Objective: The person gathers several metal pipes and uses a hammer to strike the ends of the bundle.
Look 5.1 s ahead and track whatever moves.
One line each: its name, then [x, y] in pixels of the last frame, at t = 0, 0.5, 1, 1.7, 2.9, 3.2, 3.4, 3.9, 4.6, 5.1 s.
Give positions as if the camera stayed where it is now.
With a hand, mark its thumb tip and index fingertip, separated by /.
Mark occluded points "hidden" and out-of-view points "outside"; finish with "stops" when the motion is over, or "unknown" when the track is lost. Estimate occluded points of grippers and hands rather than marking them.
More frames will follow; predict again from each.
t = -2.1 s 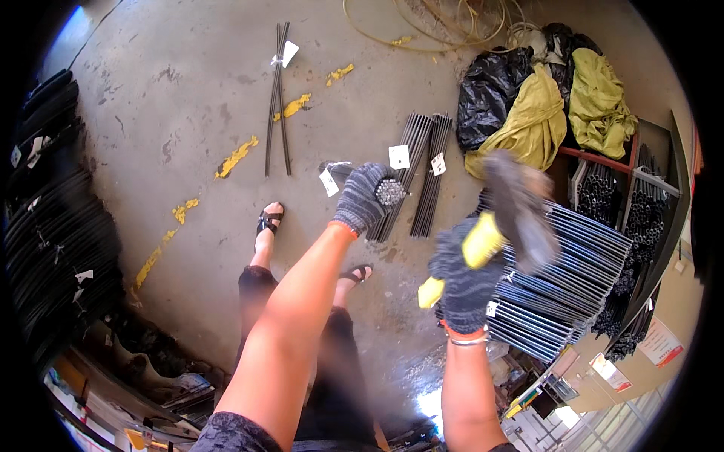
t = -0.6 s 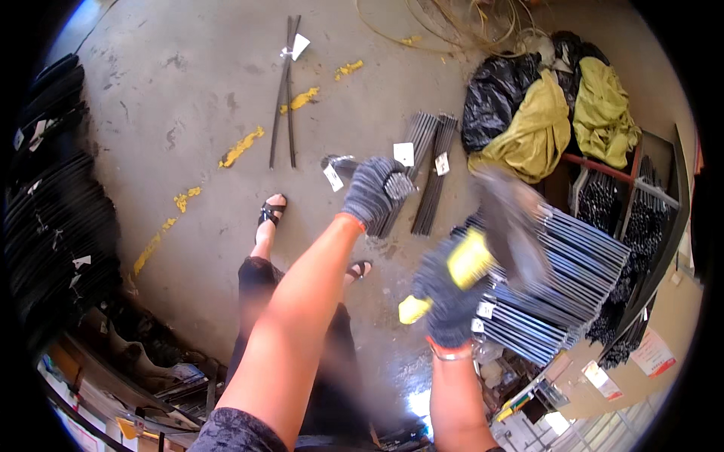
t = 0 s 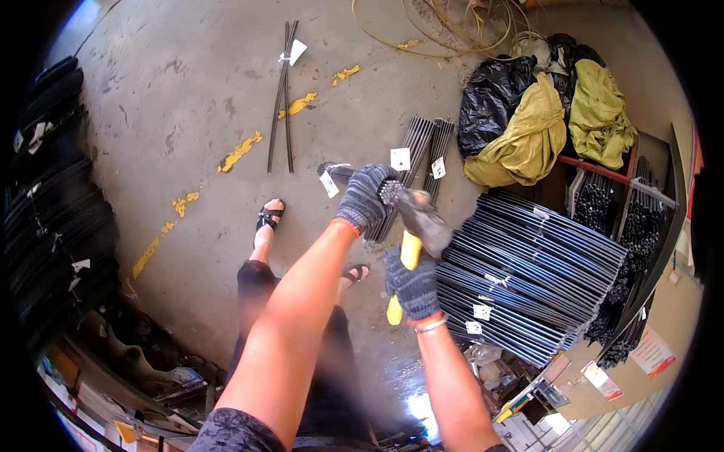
hammer with yellow handle: [414, 240] [437, 232] [431, 237] [388, 235] [422, 242] [481, 257] [403, 231] [454, 234] [411, 252] [462, 291]
tied bundle of metal pipes with tag: [356, 181] [350, 186] [343, 185] [345, 201] [345, 189] [341, 188] stops
left hand: [401, 195]/[395, 180] [391, 201]/[388, 186] [378, 199]/[372, 168] [376, 224]/[379, 196] [383, 203]/[378, 188] [380, 200]/[375, 190] [383, 195]/[377, 181] [375, 199]/[371, 189] [384, 210]/[379, 198] [378, 201]/[375, 191]
right hand: [393, 263]/[401, 259] [400, 257]/[412, 258] [395, 247]/[405, 248] [363, 256]/[366, 253] [386, 250]/[399, 241] [407, 247]/[417, 245] [373, 245]/[389, 235] [401, 245]/[408, 239] [374, 275]/[380, 269] [407, 297]/[415, 275]

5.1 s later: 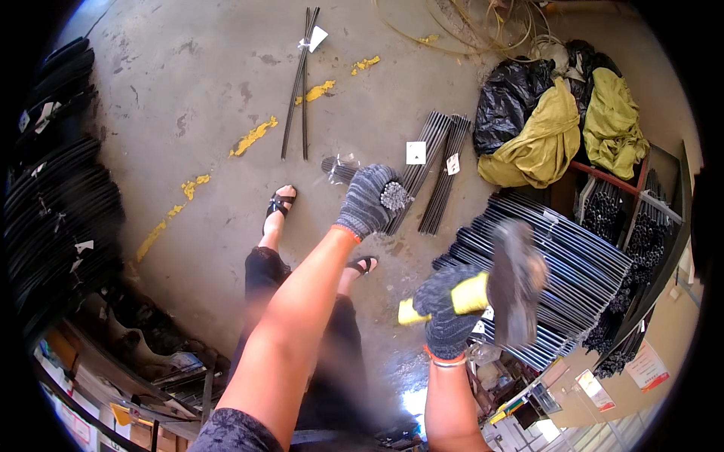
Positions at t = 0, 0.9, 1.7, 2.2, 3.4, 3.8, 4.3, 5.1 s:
hammer with yellow handle: [482, 290] [425, 258] [406, 282] [364, 303] [468, 270] [480, 275] [418, 248] [422, 253]
tied bundle of metal pipes with tag: [361, 180] [364, 187] [352, 201] [368, 192] [372, 202] stops
left hand: [399, 194]/[397, 184] [399, 202]/[399, 191] [370, 229]/[370, 209] [377, 201]/[381, 190] [408, 233]/[409, 219] [405, 231]/[406, 215] [402, 228]/[404, 214] [409, 226]/[410, 216]
right hand: [427, 293]/[436, 271] [391, 258]/[401, 256] [383, 285]/[386, 284] [357, 301]/[359, 307] [429, 272]/[440, 263] [435, 267]/[442, 262] [401, 253]/[407, 254] [401, 258]/[404, 253]

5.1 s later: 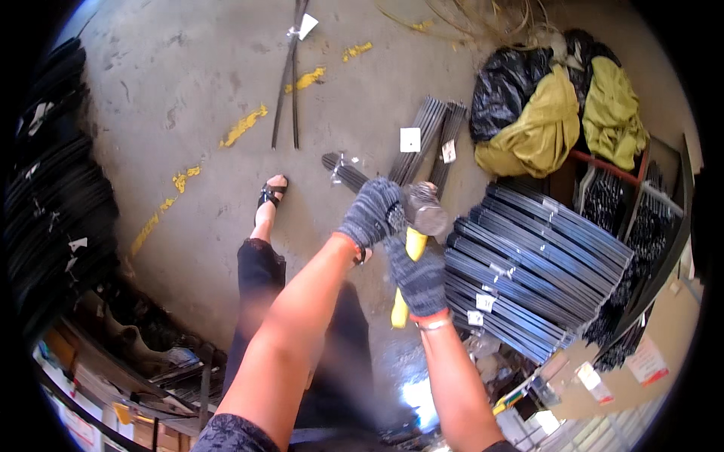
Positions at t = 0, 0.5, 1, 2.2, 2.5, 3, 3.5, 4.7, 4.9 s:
hammer with yellow handle: [416, 238] [458, 297] [460, 321] [448, 291] [406, 272] [375, 285] [358, 267] [401, 277] [394, 276]
tied bundle of metal pipes with tag: [362, 185] [364, 180] [362, 181] [361, 187] [364, 189] [403, 162] [334, 89] stops
bundle of dark metal pipes with tag: [445, 157] [445, 157] [445, 157] [445, 157] [445, 157] [445, 157] [445, 157] [434, 173] [449, 186]
left hand: [403, 210]/[405, 199] [409, 208]/[405, 194] [406, 210]/[404, 194] [385, 208]/[384, 196] [379, 209]/[379, 199] [370, 222]/[381, 216] [303, 141]/[308, 135] [416, 211]/[423, 211] [446, 222]/[451, 221]
right hand: [393, 244]/[397, 239] [408, 291]/[419, 292] [404, 305]/[409, 297] [410, 279]/[409, 275] [380, 271]/[384, 274] [373, 275]/[372, 285] [359, 257]/[356, 260] [403, 270]/[400, 271] [395, 268]/[394, 271]

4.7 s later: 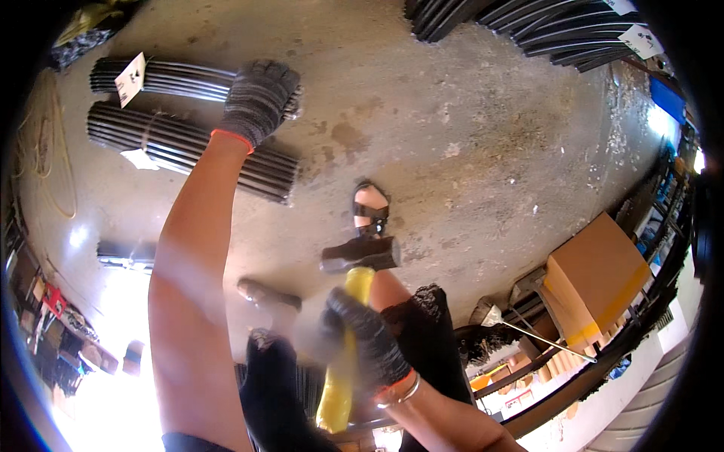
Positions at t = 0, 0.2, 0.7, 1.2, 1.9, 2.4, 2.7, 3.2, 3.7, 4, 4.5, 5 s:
hammer with yellow handle: [354, 305] [349, 311] [318, 332] [319, 440] outside outside outside outside outside outside outside hidden
bundle of dark metal pipes with tag: [192, 81] [151, 103] [82, 357] outside [165, 443] outside [165, 445] [164, 446] [168, 440] [171, 437] [172, 429] [171, 435]
left hand: [285, 99]/[288, 78] [229, 98]/[224, 76] unknown
right hand: [338, 297]/[335, 308] [337, 293]/[338, 306] [304, 325]/[310, 331] [300, 436]/[299, 424] outside outside outside outside outside outside outside outside

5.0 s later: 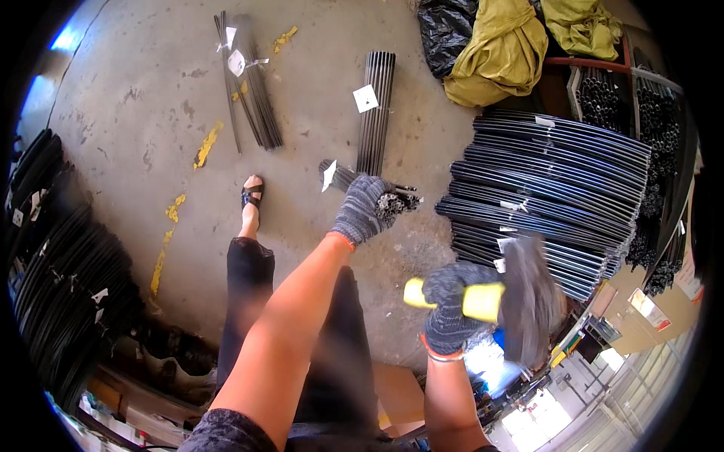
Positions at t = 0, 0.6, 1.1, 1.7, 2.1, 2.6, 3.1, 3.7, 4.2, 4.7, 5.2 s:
hammer with yellow handle: [493, 302] [410, 254] [438, 261] [488, 294] [444, 271] [412, 228] [434, 252] [435, 243] [411, 231] [423, 212] [406, 231]
bundle of dark metal pipes with tag: [363, 189] [368, 187] [360, 182] [366, 188] [366, 186] [358, 188] [350, 185] [364, 201] [360, 206] [350, 178] [353, 179]
left hand: [393, 208]/[392, 190] [394, 208]/[396, 194] [389, 201]/[387, 182] [395, 204]/[392, 192] [401, 203]/[396, 193] [392, 202]/[385, 193] [387, 194]/[379, 187] [378, 192]/[385, 188] [386, 232]/[382, 203] [375, 202]/[371, 177] [378, 200]/[375, 181]
right hand: [426, 280]/[431, 277] [385, 262]/[393, 263] [403, 271]/[415, 268] [433, 261]/[438, 260] [409, 258]/[416, 250] [385, 236]/[394, 232] [396, 259]/[397, 262] [414, 239]/[418, 238] [383, 237]/[391, 226] [398, 221]/[406, 206] [385, 245]/[392, 241]

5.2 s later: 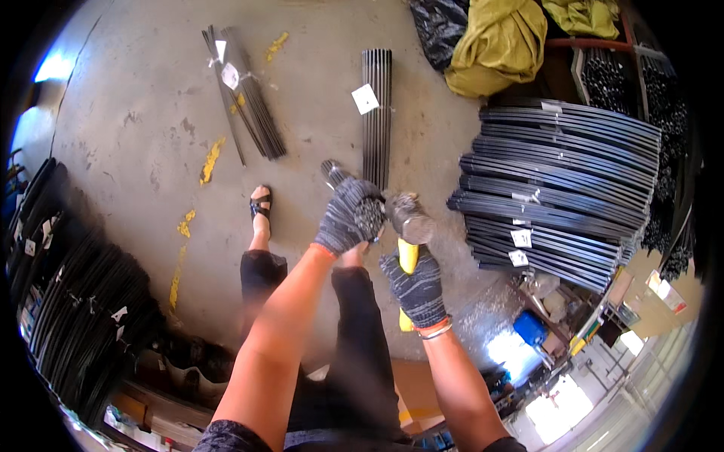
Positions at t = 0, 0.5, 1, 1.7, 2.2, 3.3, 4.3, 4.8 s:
hammer with yellow handle: [408, 245] [435, 268] [467, 289] [418, 254] [476, 287] [410, 241] [372, 201] [366, 219]
bundle of dark metal pipes with tag: [352, 193] [344, 197] [347, 196] [342, 196] [343, 195] [340, 194] [344, 218] [345, 212]
left hand: [380, 213]/[375, 194] [369, 209]/[366, 193] [375, 212]/[369, 198] [367, 215]/[365, 203] [375, 208]/[368, 195] [368, 217]/[364, 205] [373, 227]/[367, 213] [372, 235]/[347, 200]
right hand: [388, 261]/[395, 257] [401, 274]/[409, 268] [411, 282]/[422, 276] [386, 273]/[393, 270] [420, 281]/[425, 279] [378, 256]/[385, 244] [372, 224]/[382, 208] [349, 238]/[360, 226]

